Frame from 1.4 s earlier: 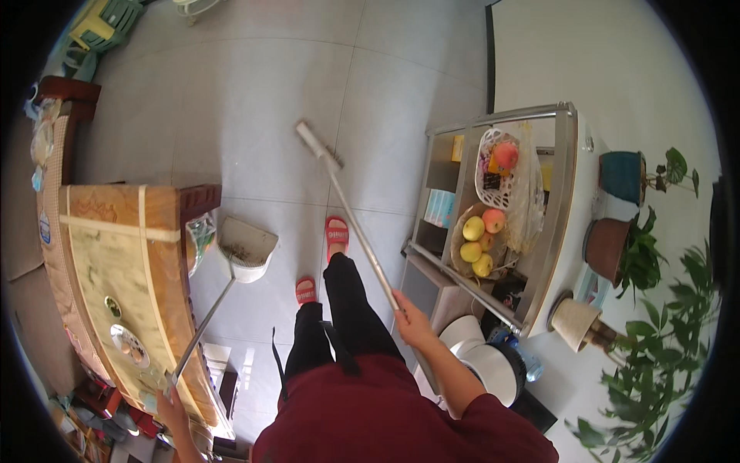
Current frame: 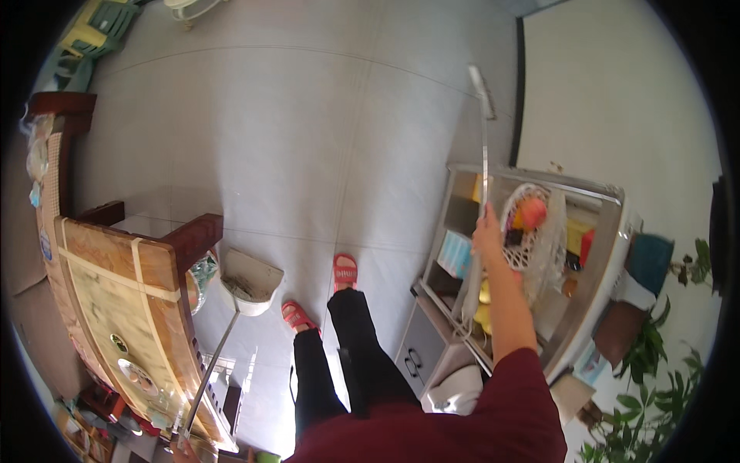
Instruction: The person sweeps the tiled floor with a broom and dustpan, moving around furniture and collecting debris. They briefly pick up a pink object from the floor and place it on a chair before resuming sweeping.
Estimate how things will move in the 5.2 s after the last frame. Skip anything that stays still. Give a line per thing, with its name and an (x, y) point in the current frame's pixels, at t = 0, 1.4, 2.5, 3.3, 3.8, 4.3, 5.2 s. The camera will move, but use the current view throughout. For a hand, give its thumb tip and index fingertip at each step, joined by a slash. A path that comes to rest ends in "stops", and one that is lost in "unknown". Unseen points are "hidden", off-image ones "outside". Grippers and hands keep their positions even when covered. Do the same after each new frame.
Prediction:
long-handled broom: (484, 174) (385, 234) (424, 176) (319, 211) (318, 259) (337, 287) (305, 353)
white long-handled dustpan: (250, 284) (248, 285) (237, 303) (232, 307) (222, 327) (209, 365) (205, 400)
left hand: (188, 439)/(172, 437) (180, 437)/(172, 434) (187, 438)/(183, 440) (186, 436)/(181, 438) (190, 434)/(186, 441) stops
right hand: (480, 218)/(484, 206) (424, 322)/(426, 296) (440, 231)/(442, 206) (372, 272)/(365, 245) (419, 293)/(389, 275) (369, 334)/(364, 312) (380, 406)/(371, 387)

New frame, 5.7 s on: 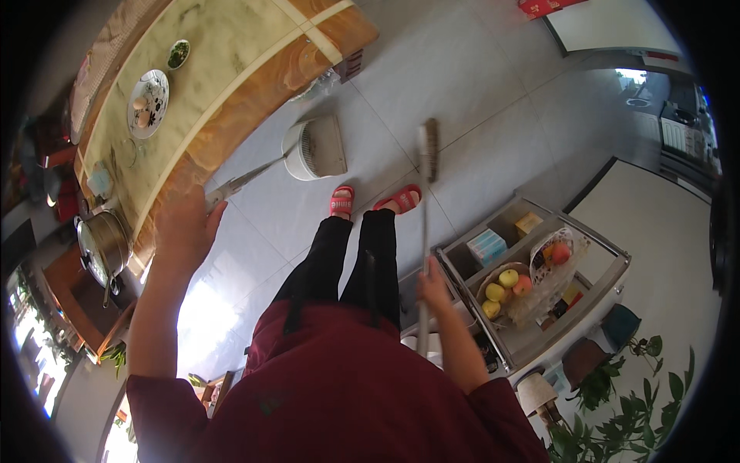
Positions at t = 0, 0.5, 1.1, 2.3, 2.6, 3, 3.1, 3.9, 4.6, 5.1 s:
long-handled broom: (424, 226) (393, 211) (370, 224) (560, 159) (540, 128) (519, 76) (532, 73) outside outside outside
white long-handled dustpan: (313, 149) (303, 159) (279, 167) (481, 69) (492, 28) (489, 1) outside outside outside outside
left hand: (220, 205)/(197, 208) (205, 221)/(184, 224) (198, 240)/(181, 250) (342, 49)/(310, 56) outside/(368, 2) outside outside outside/(412, 4) (446, 10)/(443, 19) (489, 8)/(503, 24)
right hand: (419, 277)/(428, 257) (416, 301)/(421, 275) (409, 309)/(411, 283) (552, 205)/(556, 193) (537, 152)/(542, 140) (565, 141)/(553, 121) (574, 135)/(564, 118) (570, 45)/(558, 27) outside outside

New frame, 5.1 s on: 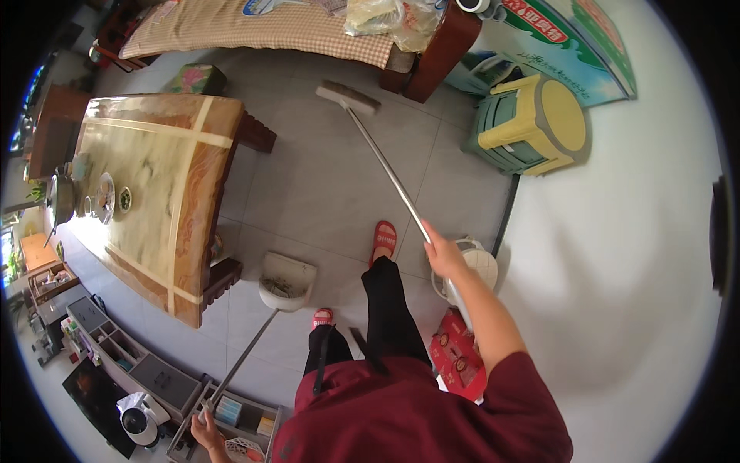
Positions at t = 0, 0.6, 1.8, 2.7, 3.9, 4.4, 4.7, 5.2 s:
long-handled broom: (393, 177) (378, 150) (281, 62) (204, 58) (278, 69) (301, 72) (289, 73) (227, 83)
left hand: (205, 409)/(202, 417) (230, 419)/(225, 424) (216, 125)/(187, 132) (222, 113)/(190, 119) (223, 114)/(191, 121) (218, 121)/(187, 127) stops
right hand: (426, 246)/(426, 222) (417, 206)/(414, 187) (354, 47)/(346, 42) (228, 51)/(226, 48) (335, 62)/(322, 54) (359, 79)/(349, 71) (355, 66)/(343, 56) (247, 76)/(236, 83)

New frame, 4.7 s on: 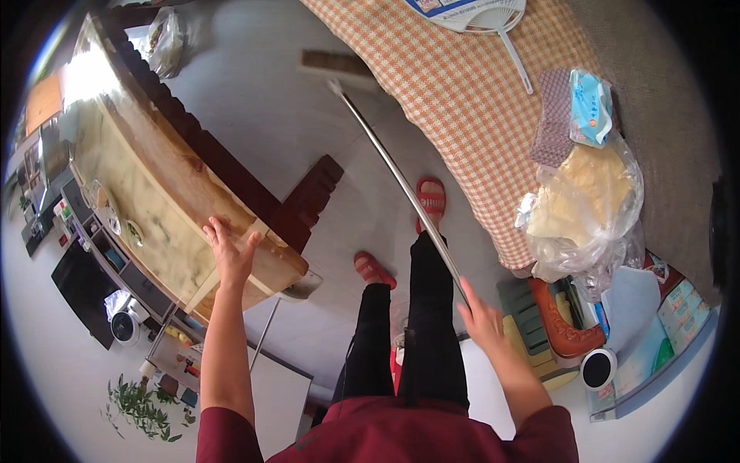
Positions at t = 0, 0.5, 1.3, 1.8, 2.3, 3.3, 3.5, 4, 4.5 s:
long-handled broom: (399, 179) (291, 125) (423, 173) (429, 309) (439, 318) (376, 327) (358, 325) (357, 327) (354, 335)
white long-handled dustpan: (302, 286) (302, 286) (302, 286) (302, 286) (302, 286) (302, 286) (302, 286) (283, 320) (285, 326)
left hand: (257, 236)/(212, 218) (260, 240)/(214, 220) (267, 219)/(217, 204) (252, 298)/(227, 282) (319, 371)/(310, 361) (256, 433)/(245, 434) (233, 416)/(220, 416) (231, 410)/(231, 412) (241, 414)/(241, 417)
right hand: (463, 307)/(468, 280) (330, 135)/(308, 128) (551, 224)/(513, 200) (477, 394)/(477, 378) (487, 370)/(481, 357) (404, 391)/(404, 382) (391, 364)/(383, 355) (402, 372)/(392, 362) (399, 366)/(385, 356)

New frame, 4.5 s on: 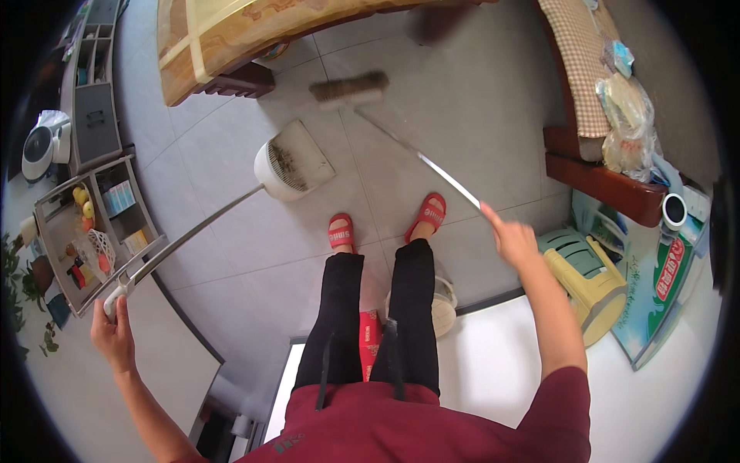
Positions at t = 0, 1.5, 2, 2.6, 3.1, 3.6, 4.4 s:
long-handled broom: (437, 170) (383, 231) (425, 273) (291, 295) (281, 291) (286, 231) (240, 280)
white long-handled dustpan: (293, 162) (290, 163) (288, 166) (279, 176) (271, 183) (249, 181) (239, 179)
left hand: (117, 296)/(113, 309) (131, 289)/(117, 302) (120, 293)/(104, 299) (128, 304)/(114, 309) (129, 313)/(116, 318) (101, 303)/(95, 307) (100, 293)/(93, 299)
right hand: (497, 232)/(483, 206) (417, 311)/(420, 284) (402, 350)/(416, 334) (298, 384)/(306, 367) (299, 379)/(304, 359) (289, 273)/(297, 252) (269, 345)/(269, 324)

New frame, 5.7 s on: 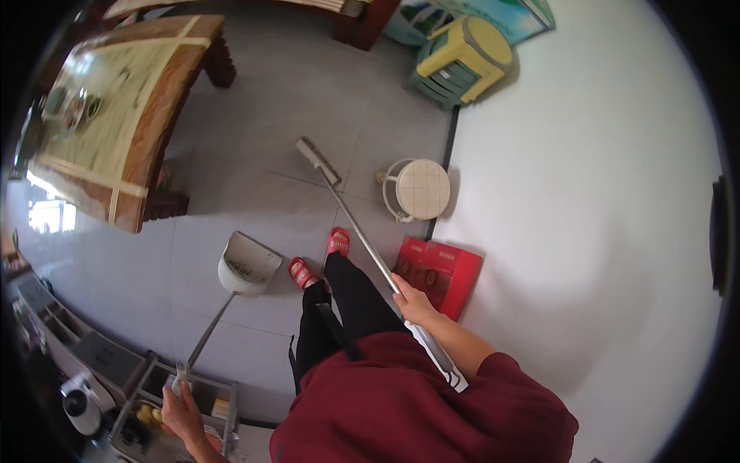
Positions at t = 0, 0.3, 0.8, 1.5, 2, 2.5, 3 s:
long-handled broom: (363, 238) (413, 199) (462, 161) (457, 163) (450, 144) (441, 162) (404, 158)
white long-handled dustpan: (249, 265) (281, 197) (326, 133) (330, 131) (330, 120) (331, 118) (330, 110)
left hand: (181, 384)/(175, 396) (151, 283)/(137, 295) (182, 127)/(164, 126) (194, 101)/(176, 106) (195, 108)/(175, 114) (199, 106)/(180, 110) (205, 97)/(184, 103)
right hand: (395, 296)/(395, 275) (428, 263)/(434, 242) (478, 208)/(478, 193) (457, 200)/(462, 191) (459, 189)/(461, 179) (436, 197)/(442, 190) (408, 214)/(415, 199)

